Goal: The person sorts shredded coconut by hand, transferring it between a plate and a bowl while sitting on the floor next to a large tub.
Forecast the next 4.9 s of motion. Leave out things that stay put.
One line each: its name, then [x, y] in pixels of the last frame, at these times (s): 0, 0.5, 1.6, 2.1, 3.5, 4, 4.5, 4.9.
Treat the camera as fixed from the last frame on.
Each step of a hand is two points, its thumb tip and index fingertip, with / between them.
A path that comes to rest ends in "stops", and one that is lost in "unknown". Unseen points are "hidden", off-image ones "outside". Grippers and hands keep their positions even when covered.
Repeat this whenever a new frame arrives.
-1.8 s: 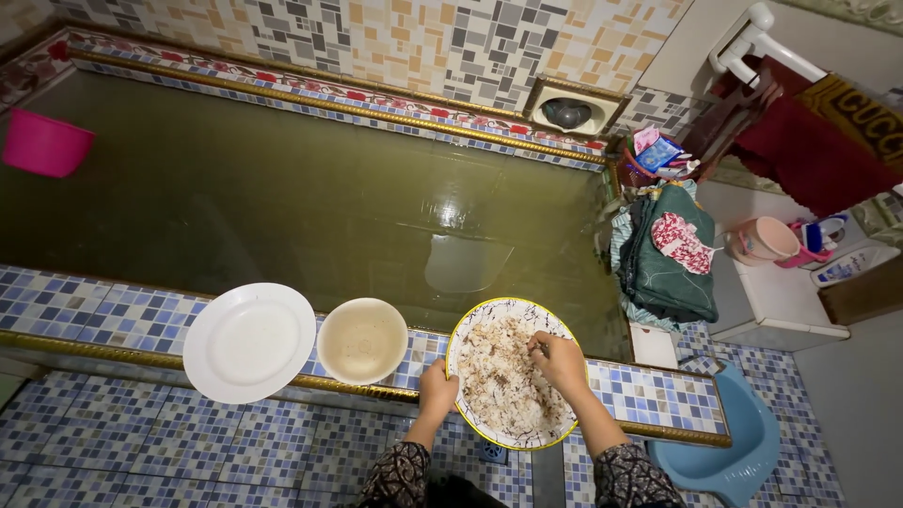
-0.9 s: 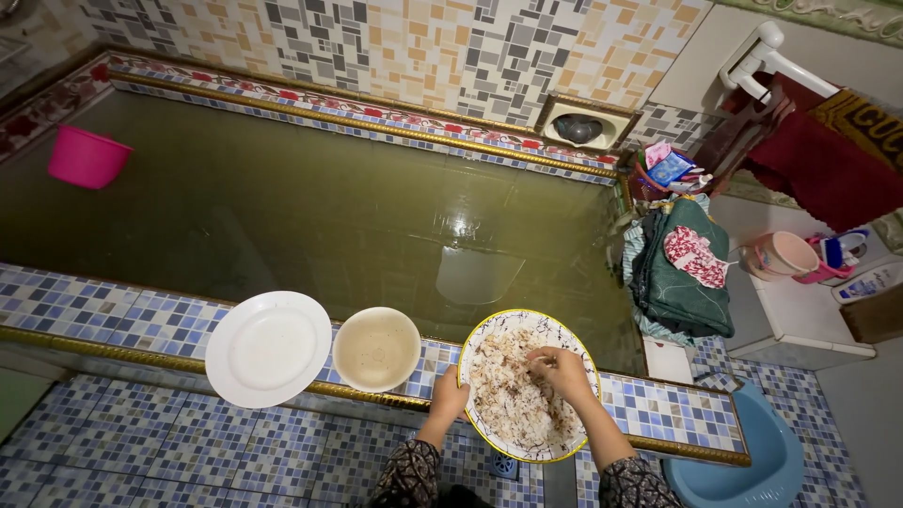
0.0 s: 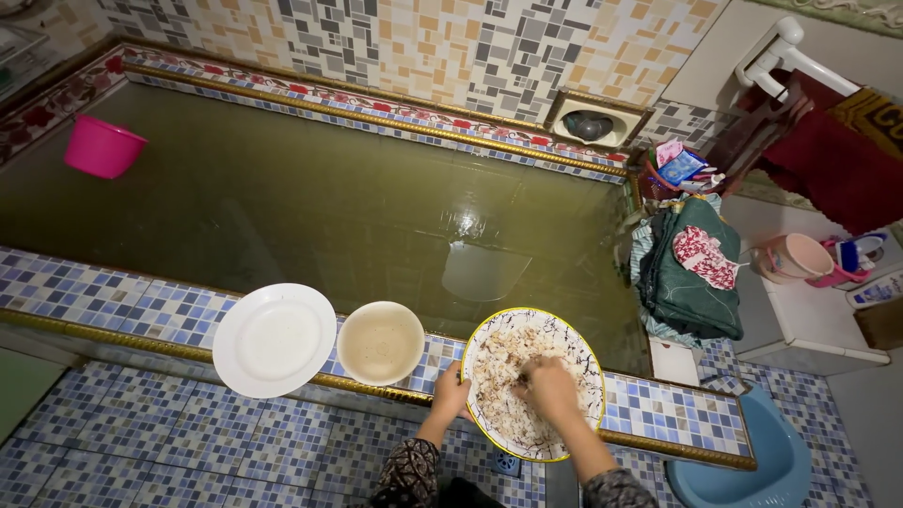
right hand: [520, 388]/[525, 368] [555, 376]/[541, 355] [535, 345]/[534, 336] [522, 369]/[521, 353] [489, 369]/[483, 359] [534, 359]/[525, 349] [520, 381]/[525, 377] [543, 353]/[533, 346]

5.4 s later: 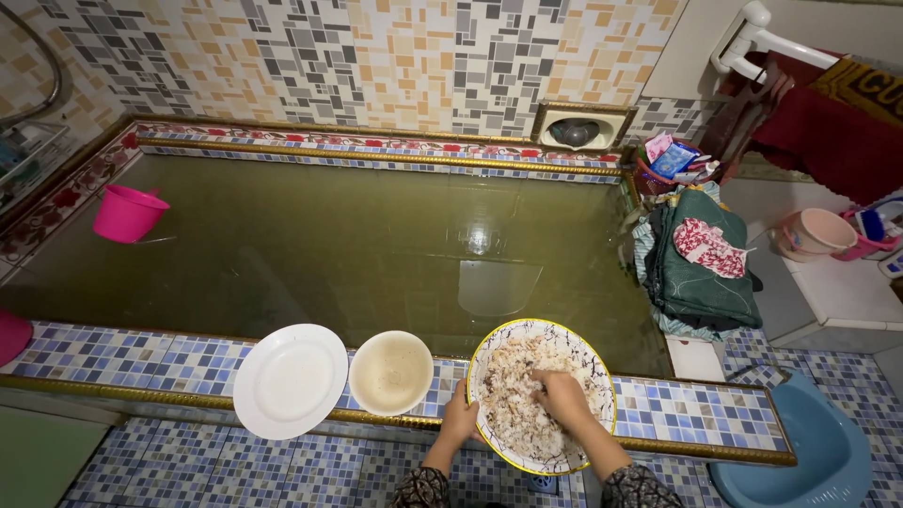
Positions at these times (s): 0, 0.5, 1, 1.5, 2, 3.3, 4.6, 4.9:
left hand: [475, 404]/[471, 377] [480, 406]/[474, 379] [481, 403]/[477, 380] [480, 405]/[478, 382] [476, 401]/[470, 380] [487, 359]/[485, 361] [539, 367]/[540, 349] [502, 369]/[504, 352]
right hand: [534, 397]/[534, 380] [543, 365]/[552, 340] [522, 376]/[520, 358] [493, 405]/[491, 390] [533, 389]/[535, 381] [549, 382]/[547, 375] [741, 355]/[742, 350] [690, 342]/[693, 334]

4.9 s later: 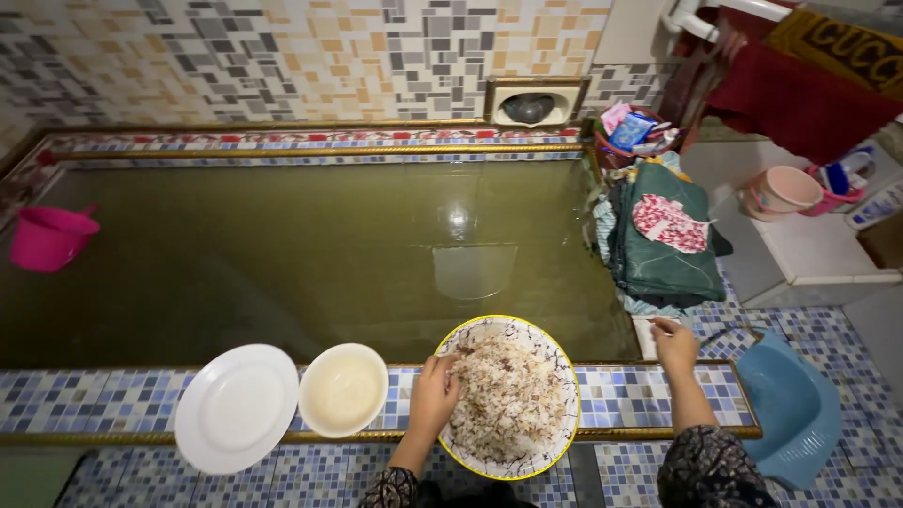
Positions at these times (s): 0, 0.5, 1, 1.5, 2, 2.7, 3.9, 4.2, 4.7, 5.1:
left hand: [453, 377]/[454, 360] [430, 415]/[417, 390] [435, 414]/[428, 408] stops
right hand: [648, 322]/[651, 313] [492, 390]/[483, 384] [518, 357]/[494, 353] [523, 380]/[516, 375] [507, 404]/[501, 380] [496, 378]/[495, 374] [501, 361]/[494, 367] [472, 368]/[466, 361] [506, 366]/[498, 357] [532, 375]/[514, 373]

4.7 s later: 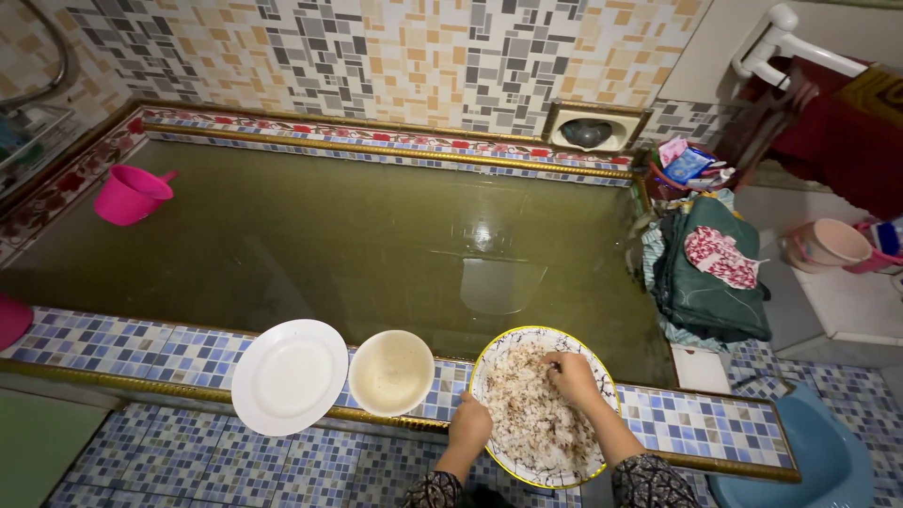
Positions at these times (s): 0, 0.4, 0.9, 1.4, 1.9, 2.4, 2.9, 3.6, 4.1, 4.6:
left hand: [478, 406]/[465, 398] [478, 408]/[465, 401] [479, 413]/[465, 406] [479, 414]/[468, 411] [480, 411]/[470, 409] [480, 412]/[466, 407] [563, 415]/[565, 397] [551, 392]/[552, 390] [540, 374]/[541, 373] [557, 369]/[558, 372]
right hand: [551, 370]/[543, 361] [576, 383]/[558, 379] [539, 417]/[527, 407] [516, 407]/[514, 370] [539, 376]/[540, 368] [578, 356]/[543, 365] [603, 358]/[553, 359] [558, 383]/[550, 379] [554, 408]/[553, 401] [559, 409]/[560, 402]

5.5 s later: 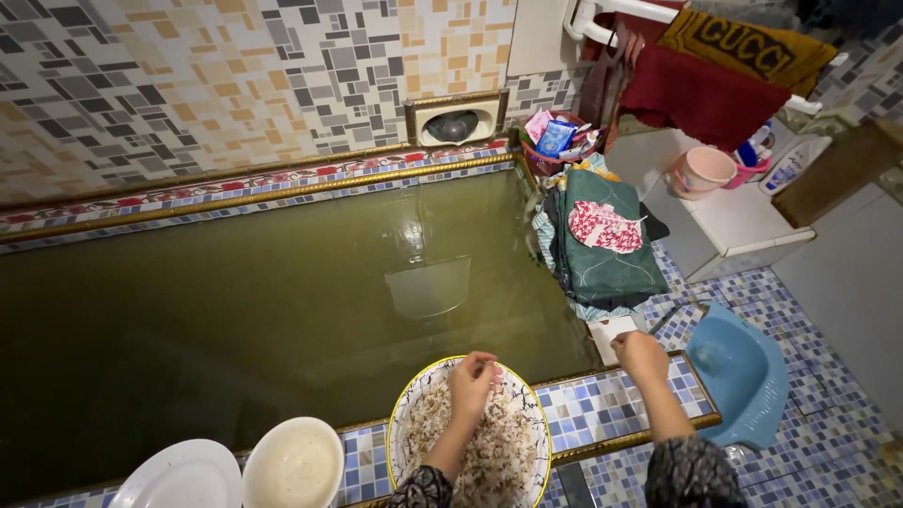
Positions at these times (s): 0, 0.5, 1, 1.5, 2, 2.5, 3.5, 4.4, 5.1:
left hand: [491, 362]/[494, 360] [463, 371]/[467, 371] [418, 396]/[423, 396] [387, 453]/[380, 449] [397, 478]/[390, 466] [399, 478]/[389, 463] [401, 470]/[398, 455] [400, 471]/[391, 456] [402, 478]/[388, 460]
right hand: [612, 343]/[616, 341] [621, 317]/[626, 315] [483, 472]/[464, 426] [459, 444]/[461, 403] outside/[476, 468] [472, 440]/[476, 428] [456, 454]/[444, 421] [486, 483]/[471, 457] [486, 422]/[484, 397]

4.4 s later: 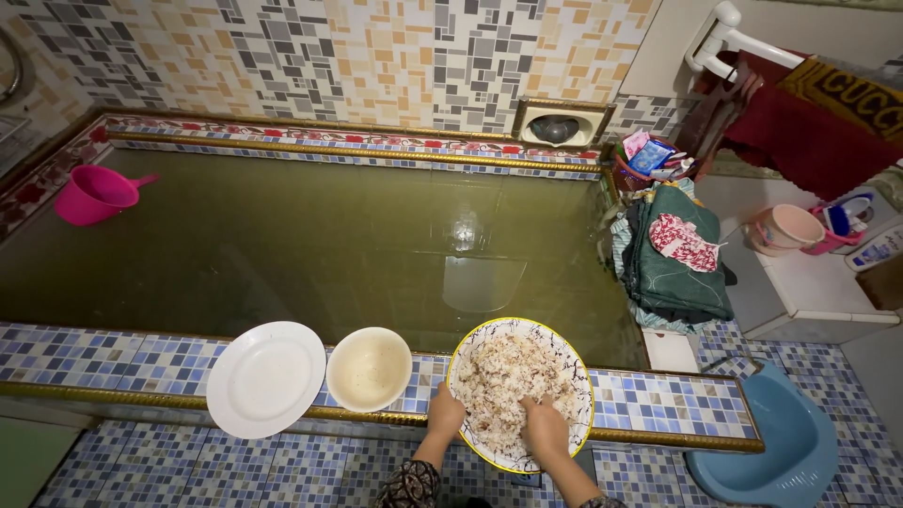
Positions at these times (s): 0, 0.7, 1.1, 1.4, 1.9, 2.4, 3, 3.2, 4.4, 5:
right hand: [531, 429]/[523, 404] [544, 379]/[547, 358] [547, 412]/[559, 365] [534, 460]/[546, 394] [545, 424]/[542, 395] [541, 403]/[551, 378] [552, 411]/[550, 389] [549, 391]/[549, 375] [544, 419]/[559, 385] [557, 372]/[553, 354]

